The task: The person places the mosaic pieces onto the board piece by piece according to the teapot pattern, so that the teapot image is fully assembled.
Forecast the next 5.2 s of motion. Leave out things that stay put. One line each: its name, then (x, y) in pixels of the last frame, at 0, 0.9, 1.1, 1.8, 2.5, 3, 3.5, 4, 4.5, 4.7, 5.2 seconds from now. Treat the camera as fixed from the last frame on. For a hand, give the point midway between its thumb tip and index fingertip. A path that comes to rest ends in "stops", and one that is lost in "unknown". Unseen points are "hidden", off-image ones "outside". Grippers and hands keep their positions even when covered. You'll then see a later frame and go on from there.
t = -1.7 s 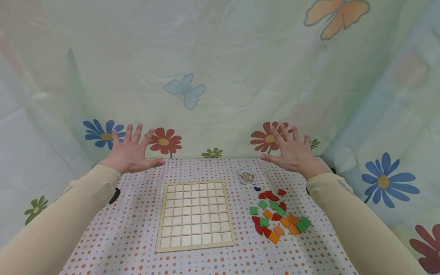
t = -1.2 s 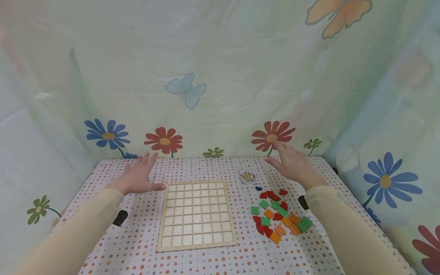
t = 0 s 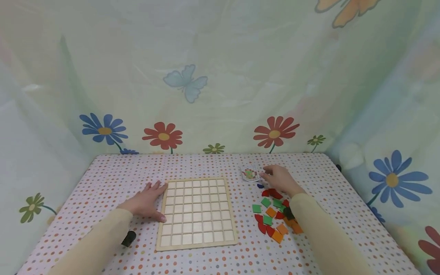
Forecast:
teapot pattern card: (250, 174) (245, 180) (240, 187) stops
blue semicircle tile: (261, 186) (261, 186) (261, 186) (261, 186) (261, 185) (259, 185) (260, 187) (260, 187) (245, 175) (228, 175) (203, 182)
right hand: (271, 172) (264, 182) (259, 189) (267, 183) (269, 186) (270, 186) (270, 187) (269, 187) (255, 177) (239, 177) (214, 183)

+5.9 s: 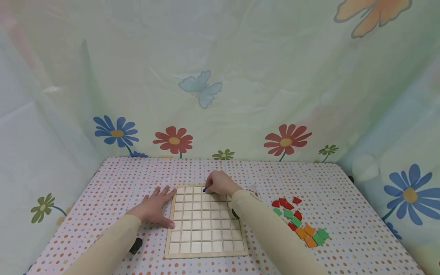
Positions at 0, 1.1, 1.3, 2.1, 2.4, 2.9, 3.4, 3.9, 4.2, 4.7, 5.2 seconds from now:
red quarter-circle tile: (276, 203) (276, 203) (276, 203) (276, 203) (276, 203) (276, 203) (274, 203) (274, 199) (257, 189) (219, 191) (200, 196)
right hand: (215, 192) (217, 190) (217, 188) (286, 188) (295, 196) (285, 205) (283, 205) (282, 201) (267, 192) (230, 193) (210, 197)

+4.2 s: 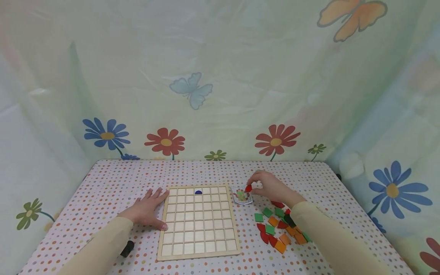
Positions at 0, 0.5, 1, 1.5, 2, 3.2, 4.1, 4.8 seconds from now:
red quarter-circle tile: (248, 189) (212, 192) (193, 197) stops
right hand: (258, 191) (222, 193) (202, 197) (199, 199) (200, 197) (207, 189) (293, 192) (287, 213)

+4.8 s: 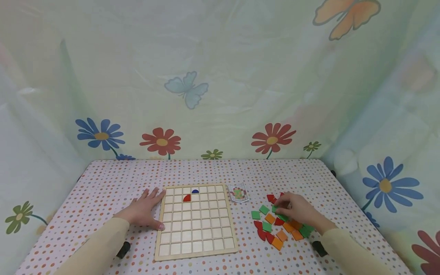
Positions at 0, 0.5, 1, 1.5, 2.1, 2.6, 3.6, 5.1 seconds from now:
orange square tile: (270, 218) (271, 220) (270, 218) (264, 208) (221, 195) (203, 195) (195, 198) (196, 198)
right hand: (284, 210) (278, 223) (280, 220) (273, 211) (232, 197) (213, 196) (206, 198) (242, 182)

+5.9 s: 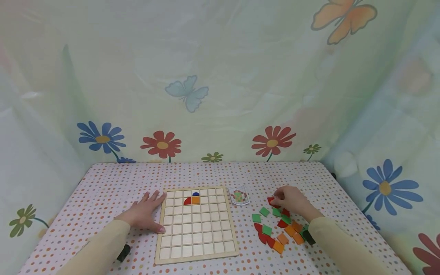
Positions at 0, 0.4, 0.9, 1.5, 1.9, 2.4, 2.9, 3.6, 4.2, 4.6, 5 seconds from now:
red quarter-circle tile: (271, 200) (271, 199) (270, 198) (237, 191) (213, 197) (205, 199) stops
right hand: (284, 200) (281, 203) (280, 200) (247, 193) (222, 199) (214, 201) (213, 201) (214, 198) (218, 200) (219, 200) (232, 193)

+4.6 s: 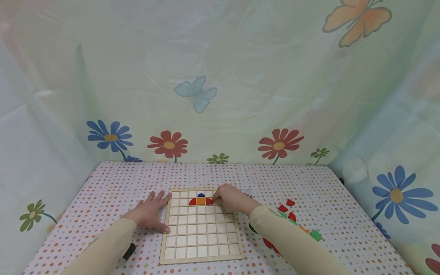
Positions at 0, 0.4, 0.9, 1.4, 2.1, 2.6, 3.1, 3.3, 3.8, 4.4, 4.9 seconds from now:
green square tile: (270, 215) (270, 215) (270, 215) (270, 215) (270, 215) (270, 215) (270, 215) (270, 211) (230, 202) (200, 206) (197, 207)
right hand: (224, 201) (238, 195) (276, 195) (285, 210) (281, 216) (282, 216) (282, 218) (281, 213) (244, 204) (214, 207) (210, 209)

